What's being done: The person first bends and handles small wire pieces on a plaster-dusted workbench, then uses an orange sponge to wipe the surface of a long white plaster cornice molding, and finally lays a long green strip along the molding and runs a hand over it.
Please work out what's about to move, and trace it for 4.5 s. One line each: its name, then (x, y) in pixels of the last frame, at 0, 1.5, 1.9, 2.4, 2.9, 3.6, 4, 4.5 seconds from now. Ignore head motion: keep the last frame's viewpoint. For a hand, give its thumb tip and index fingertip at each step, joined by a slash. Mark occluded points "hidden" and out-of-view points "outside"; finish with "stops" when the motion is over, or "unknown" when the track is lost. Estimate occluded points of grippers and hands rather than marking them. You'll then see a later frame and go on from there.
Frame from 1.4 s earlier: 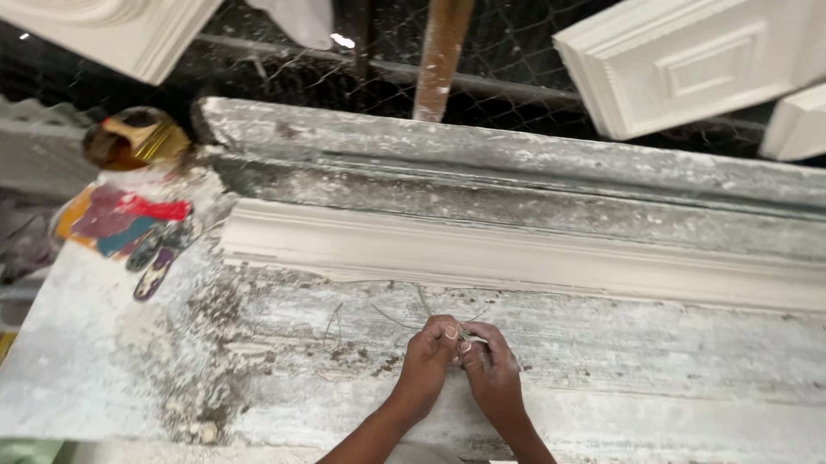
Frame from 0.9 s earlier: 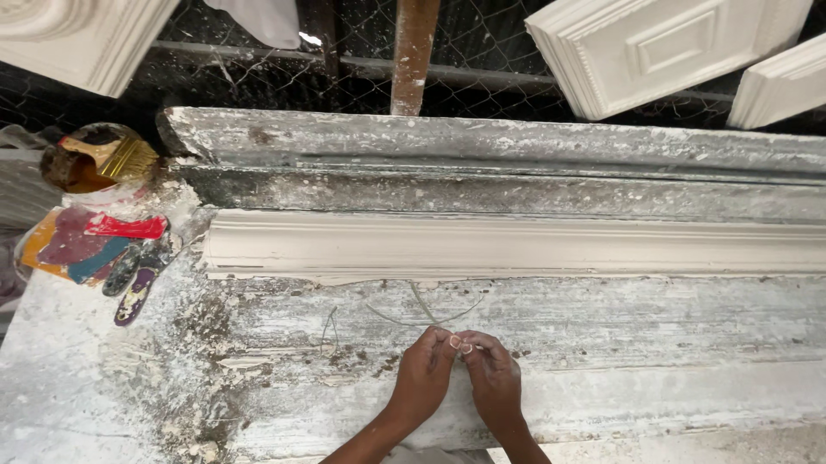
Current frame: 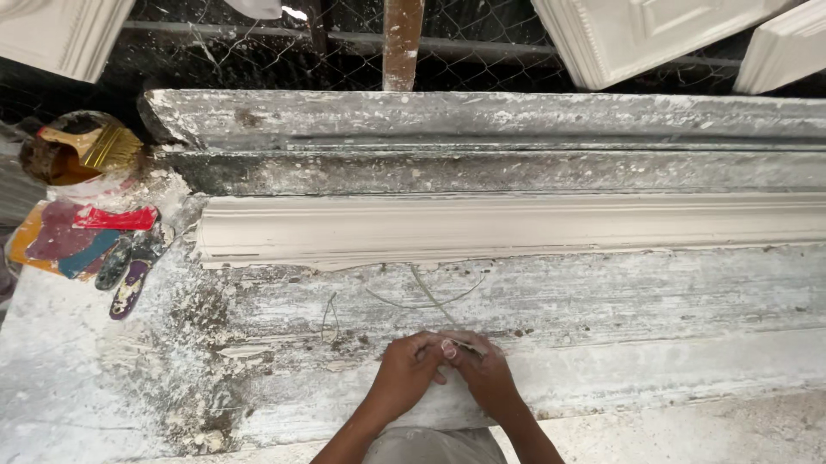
thin green wire piece: (448, 345) (398, 325) (416, 322) (394, 309) (415, 331) (386, 344) (362, 355) (393, 331)
left hand: (444, 345)/(449, 346) (390, 305)/(403, 301) (435, 348)/(436, 350) (380, 305)/(389, 305) (419, 338)/(413, 346) (368, 354)/(379, 361) (366, 339)/(361, 343) (366, 349)/(369, 352)
right hand: (451, 350)/(448, 339) (434, 331)/(441, 337) (445, 301)/(451, 305) (427, 320)/(435, 324) (433, 306)/(439, 309) (412, 324)/(416, 330) (398, 350)/(393, 362) (442, 322)/(440, 325)

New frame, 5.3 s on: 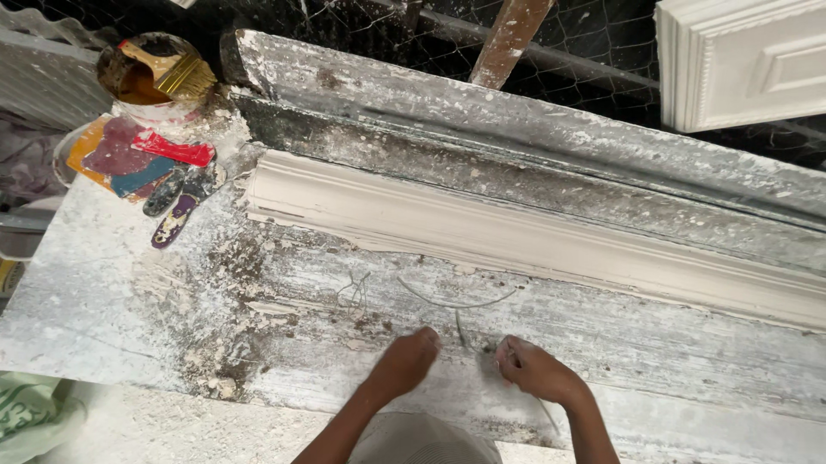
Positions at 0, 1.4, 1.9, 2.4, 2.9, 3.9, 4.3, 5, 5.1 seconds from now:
thin green wire piece: (497, 354) (474, 366) (483, 338) (477, 339) (464, 315) (495, 331) (548, 400) (607, 410) (659, 423)
left hand: (437, 342)/(431, 353) (430, 317)/(443, 332) (455, 322)/(463, 333) (426, 334)/(453, 317) (418, 314)/(421, 316) (444, 355)/(445, 347) (454, 375)/(456, 374) (470, 323)/(472, 329) (482, 332)/(477, 331)
right hand: (498, 362)/(502, 365) (475, 297)/(453, 299) (464, 308)/(436, 307) (453, 326)/(447, 329) (500, 308)/(488, 289) (452, 328)/(439, 326) (464, 371)/(447, 370) (480, 337)/(484, 328) (490, 339)/(498, 332)

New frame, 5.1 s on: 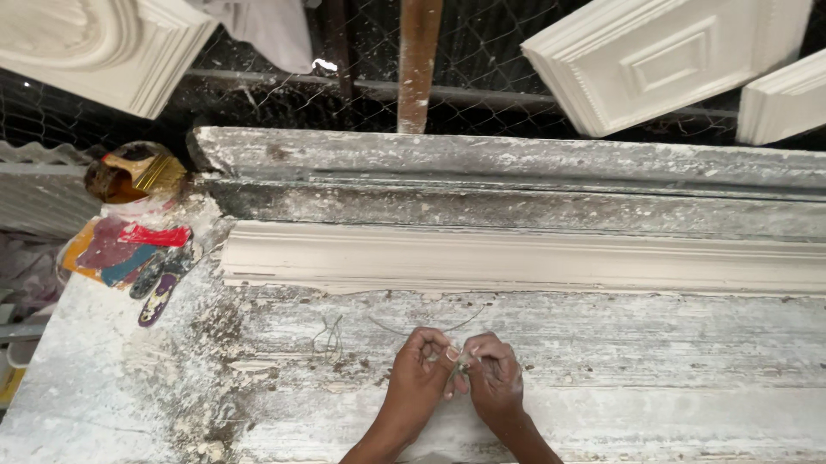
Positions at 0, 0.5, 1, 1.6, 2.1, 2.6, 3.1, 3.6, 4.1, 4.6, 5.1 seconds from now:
thin green wire piece: (461, 362) (509, 353) (479, 349) (484, 365) (469, 382) (446, 383) (365, 441) outside (343, 459) (356, 463) (347, 457)
left hand: (453, 351)/(451, 351) (502, 363)/(504, 356) (469, 354)/(473, 355) (478, 362)/(475, 362) (470, 384)/(461, 378) (446, 395)/(429, 384) (360, 447)/(368, 440) outside outside/(349, 458) outside/(376, 463) outside
right hand: (468, 358)/(475, 350) (502, 356)/(507, 355) (478, 347)/(472, 342) (479, 363)/(475, 359) (469, 373)/(467, 368) (452, 362)/(452, 358) (368, 430)/(366, 427) outside (361, 418)/(358, 419) (365, 398)/(365, 401) (368, 410)/(373, 404)

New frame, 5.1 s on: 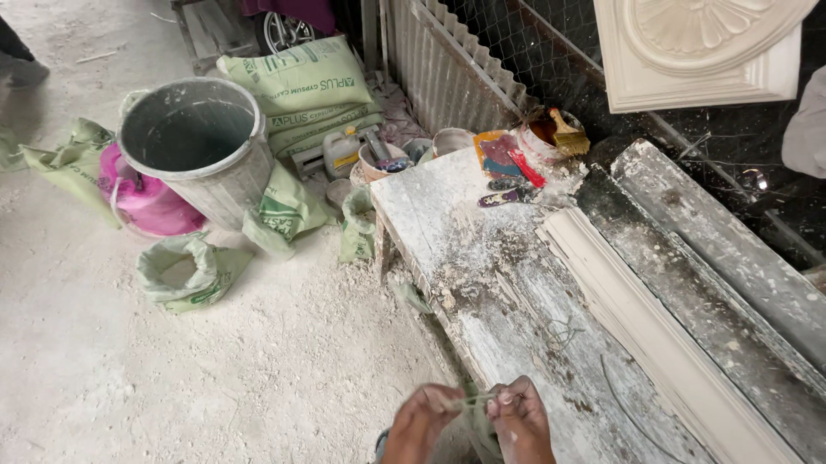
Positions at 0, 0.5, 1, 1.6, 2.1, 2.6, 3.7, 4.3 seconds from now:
thin green wire piece: (476, 401) (474, 395) (472, 417) (437, 410) (526, 427) (502, 423) (552, 328) (552, 328)
thin green wire piece: (627, 416) (627, 416) (627, 416) (627, 416) (627, 416) (627, 416) (564, 415) (592, 439)
left hand: (437, 402)/(448, 397) (468, 417)/(466, 421) (432, 410)/(451, 421) (430, 389)/(422, 391) (484, 417)/(494, 429) (485, 389)/(478, 386) (519, 419)/(511, 389) (538, 430)/(553, 436)
right hand: (500, 397)/(505, 399) (498, 402)/(498, 403) (488, 417)/(491, 419) (440, 447)/(445, 452) (534, 426)/(534, 434) (493, 445)/(498, 448) (561, 406)/(553, 404) (598, 418)/(583, 414)

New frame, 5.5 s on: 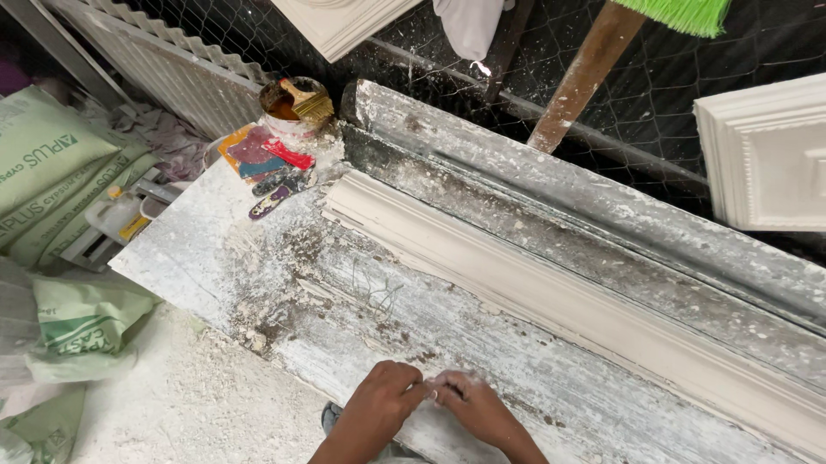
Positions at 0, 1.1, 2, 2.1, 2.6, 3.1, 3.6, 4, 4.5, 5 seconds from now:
thin green wire piece: (431, 384) (442, 370) (460, 398) (461, 399) (434, 365) (447, 368) (430, 361) (429, 363) (416, 351) (397, 348)
left hand: (413, 402)/(429, 389) (438, 403)/(434, 395) (447, 421)/(451, 414) (445, 411)/(451, 404) (432, 355)/(436, 361) (442, 358)/(444, 364) (427, 367)/(429, 355) (428, 374)/(431, 362) (415, 348)/(425, 351) (399, 347)/(403, 349)
right hand: (436, 390)/(431, 388) (443, 376)/(437, 371) (453, 413)/(444, 415) (453, 404)/(443, 404) (441, 359)/(447, 356) (452, 368)/(463, 365) (439, 359)/(440, 354) (440, 361)/(437, 353) (426, 361)/(424, 343) (408, 345)/(411, 348)

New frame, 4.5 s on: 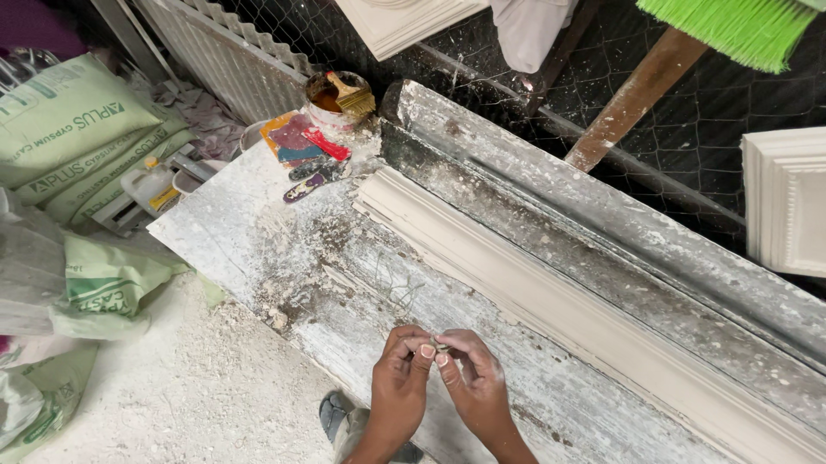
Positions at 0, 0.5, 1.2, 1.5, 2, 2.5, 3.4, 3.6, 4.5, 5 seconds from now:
thin green wire piece: (438, 348) (421, 344) (372, 350) (321, 383) (300, 417) (276, 397) (307, 413) (294, 398) (284, 416) (242, 438)
left hand: (430, 347)/(439, 351) (414, 343)/(417, 346) (367, 368)/(364, 361) (307, 388)/(318, 389) (282, 430)/(291, 454) (242, 424)/(257, 417) (279, 452)/(292, 454) (289, 436)/(289, 441) (277, 455)/outside (223, 414)/(220, 425)
right hand: (440, 361)/(439, 343) (422, 344)/(424, 346) (389, 326)/(385, 325) (326, 378)/(320, 378) (307, 394)/(325, 408) (317, 368)/(302, 376) (318, 383)/(326, 377) (319, 372)/(325, 372) (300, 381)/(302, 378) (258, 446)/(275, 442)

